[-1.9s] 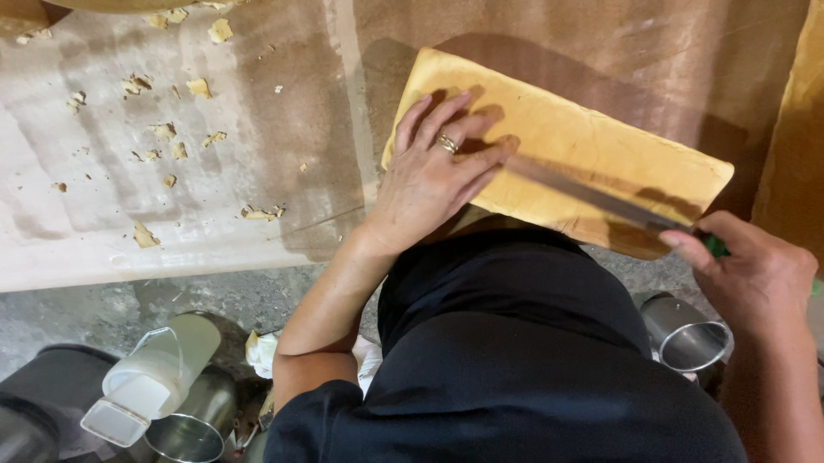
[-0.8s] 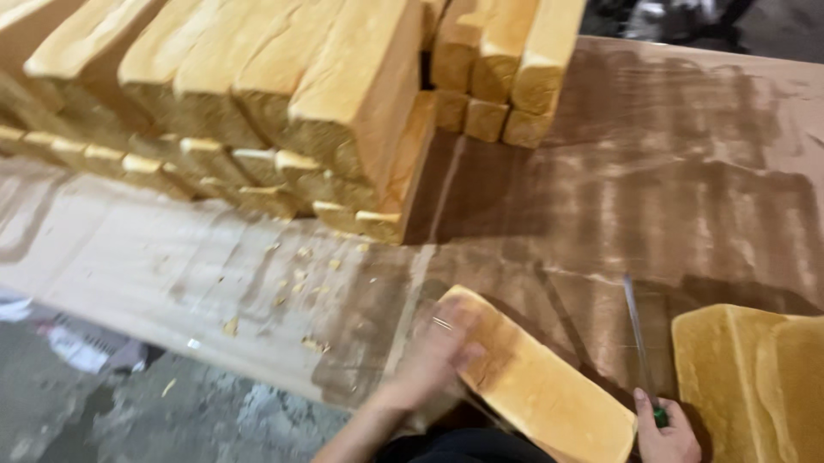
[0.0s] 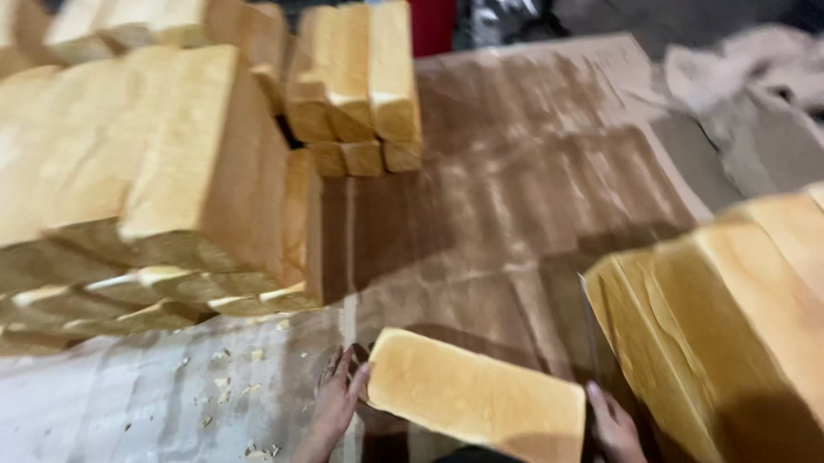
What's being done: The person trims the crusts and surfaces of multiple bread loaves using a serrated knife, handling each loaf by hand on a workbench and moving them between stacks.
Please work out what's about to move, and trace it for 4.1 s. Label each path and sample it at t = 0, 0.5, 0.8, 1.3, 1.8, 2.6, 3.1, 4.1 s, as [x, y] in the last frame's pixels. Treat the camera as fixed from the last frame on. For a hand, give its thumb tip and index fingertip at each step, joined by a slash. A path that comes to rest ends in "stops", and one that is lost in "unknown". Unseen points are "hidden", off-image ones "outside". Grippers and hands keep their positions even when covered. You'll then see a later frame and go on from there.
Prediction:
serrated knife with green handle: [592, 354] [615, 401] [584, 413] [565, 412] [568, 378] [560, 417] [547, 415] outside
long golden bread loaf: [476, 392] [517, 379] [503, 372] [506, 362] [494, 343] [468, 368] [468, 366] [616, 406]
left hand: [370, 366]/[350, 345] [389, 378]/[380, 345] [510, 441]/[506, 385] [518, 419]/[538, 360] [448, 301]/[454, 281] [446, 338]/[444, 333] [440, 389]/[430, 368] [589, 405]/[573, 394]
right hand: [591, 381]/[587, 381] [592, 435]/[586, 421] [567, 423]/[569, 419] [570, 453]/[579, 445] [556, 414]/[532, 422] [553, 424]/[536, 437] [540, 427]/[527, 429] outside

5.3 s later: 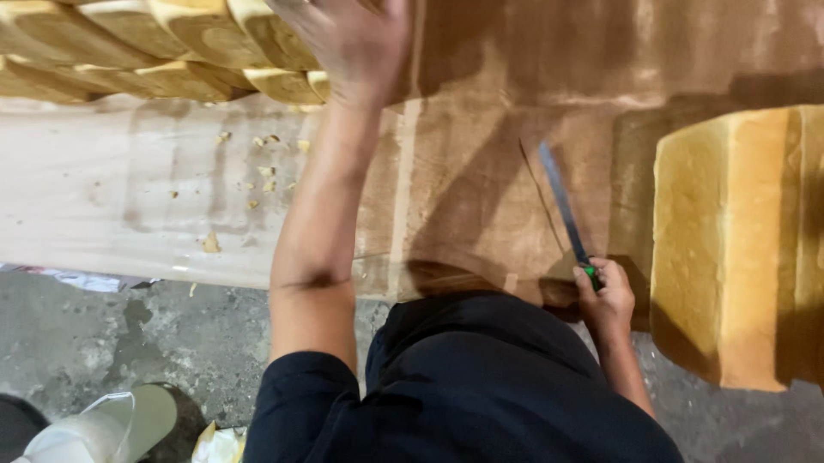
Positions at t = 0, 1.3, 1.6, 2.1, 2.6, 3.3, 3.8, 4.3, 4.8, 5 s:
serrated knife with green handle: [566, 216] [614, 274] [599, 284] [690, 260] [683, 288] [698, 283] [711, 215] [577, 244] [634, 254] [581, 237]
long golden bread loaf: hidden [570, 184] [605, 163] [571, 211] [559, 232] [541, 246] [471, 251] [521, 271] [522, 286] [531, 292]
left hand: outside [545, 85]/[536, 69] [550, 195]/[541, 113] [493, 271]/[480, 121] [476, 291]/[472, 141] [473, 279]/[464, 154] [410, 265]/[405, 157] [466, 312]/[463, 173] [472, 322]/[489, 186] [484, 329]/[503, 215]
right hand: [579, 269]/[591, 262] [587, 303]/[570, 304] [587, 297]/[572, 298] [731, 319]/[707, 316] [765, 339]/[798, 332] [765, 327]/[804, 318] [777, 258]/[791, 271] [667, 276]/[715, 264] [683, 281]/[727, 273] [683, 280]/[733, 262]

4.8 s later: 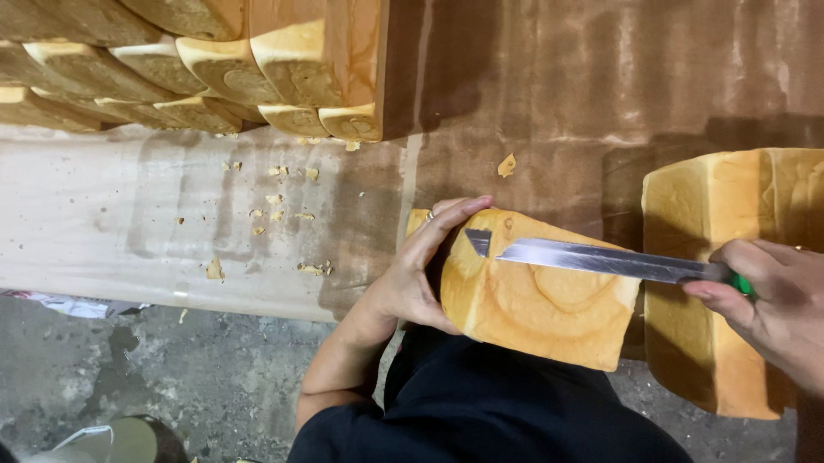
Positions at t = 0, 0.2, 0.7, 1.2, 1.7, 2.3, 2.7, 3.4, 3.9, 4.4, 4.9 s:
serrated knife with green handle: [618, 262] [568, 249] [646, 194] [732, 199] [781, 113] [648, 136] [576, 221] [640, 235] [719, 165] [627, 283] [609, 270]
long golden bread loaf: [534, 289] [543, 294] [553, 234] [572, 246] [484, 193] [508, 169] [546, 197] [564, 233] [543, 236] [504, 223] [512, 229]
left hand: [479, 333]/[486, 205] [489, 340]/[501, 230] [480, 286]/[472, 189] [456, 272]/[432, 194] [413, 237]/[363, 133] [484, 245]/[425, 116] [505, 273]/[469, 132] [534, 299]/[519, 162] [506, 308]/[480, 155] [471, 287]/[441, 167] [470, 293]/[449, 175]
right hand: [665, 284]/[702, 274] [664, 283]/[706, 265] [670, 239]/[674, 207] [707, 188]/[697, 192] [698, 162]/[693, 159] [657, 218]/[634, 202] [648, 256]/[694, 236] [664, 265]/[709, 257] [710, 249]/[737, 245] [699, 315]/[728, 295] [686, 307]/[728, 290]

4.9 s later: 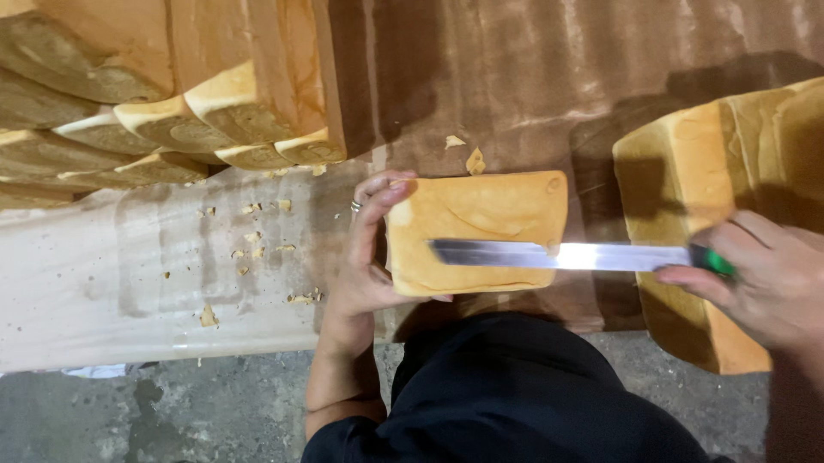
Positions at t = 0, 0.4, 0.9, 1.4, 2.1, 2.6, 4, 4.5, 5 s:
serrated knife with green handle: [592, 256] [576, 227] [580, 209] [571, 202] [539, 299] [733, 255] [522, 273] [534, 251] [554, 241]
long golden bread loaf: [476, 234] [468, 238] [466, 250] [416, 238] [405, 190] [553, 196] hidden hidden [714, 241]
left hand: [447, 302]/[405, 191] [440, 306]/[395, 195] [434, 319]/[390, 214] [384, 261]/[357, 188] [299, 169]/[325, 140] [441, 134]/[474, 120] [280, 193]/[204, 200] unknown
right hand: [672, 284]/[711, 262] [654, 261]/[696, 240] [651, 231]/[674, 215] [578, 256]/[589, 254] [540, 229]/[517, 239] [742, 335]/[665, 291] [514, 247]/[520, 229] [545, 297]/[550, 282] [554, 274]/[559, 267]

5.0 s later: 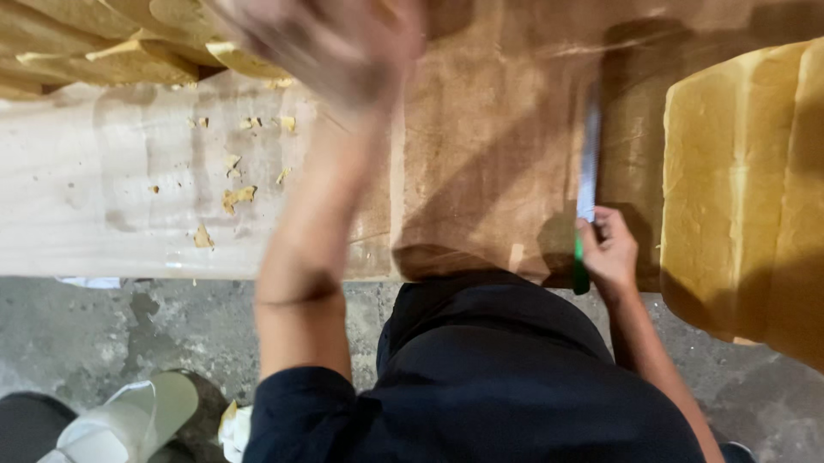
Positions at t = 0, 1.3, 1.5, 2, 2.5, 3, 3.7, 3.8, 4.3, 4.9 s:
serrated knife with green handle: [587, 186] [607, 177] [613, 140] [607, 123] [614, 125] [598, 161] [619, 285] [624, 271] [595, 231] [634, 259]
long golden bread loaf: hidden [529, 140] [530, 141] [523, 151] [522, 153] [523, 165] [523, 165] [523, 165] [529, 155] [564, 137]
right hand: [581, 223]/[587, 216] [606, 229]/[613, 238] [625, 189]/[645, 200] [618, 153]/[646, 174] [623, 150]/[655, 173] [627, 194]/[646, 208] [640, 328]/[669, 338] [621, 316]/[638, 321] [577, 257]/[557, 252] [617, 260]/[606, 268]

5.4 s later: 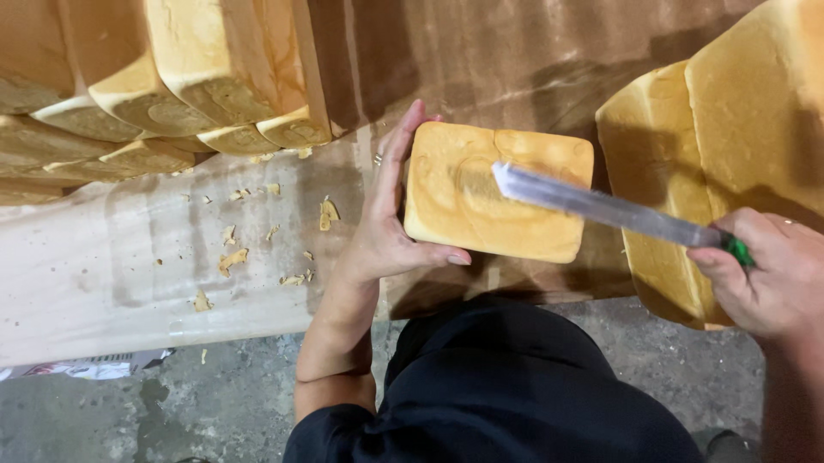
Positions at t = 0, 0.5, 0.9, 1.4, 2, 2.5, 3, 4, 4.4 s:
serrated knife with green handle: [624, 215] [606, 242] [582, 255] [629, 242] [589, 202] [717, 78] [656, 88] [580, 102] [607, 130]
long golden bread loaf: [498, 193] [487, 197] [474, 217] [484, 242] [487, 246] [553, 186] [586, 170] [468, 157] [485, 165]
left hand: [467, 264]/[413, 119] [454, 269]/[409, 131] [438, 289]/[395, 138] [448, 309]/[409, 154] [438, 311]/[407, 165] [477, 260]/[445, 161] [413, 233]/[378, 159] [450, 221]/[366, 103] [470, 241]/[397, 102]
right hand: [692, 248]/[713, 246] [676, 269]/[727, 259] [662, 284]/[715, 268] [685, 266]/[726, 258] [663, 235]/[692, 212] [648, 129]/[642, 143] [738, 113]/[736, 105] [585, 165]/[564, 157] [656, 188]/[645, 192]

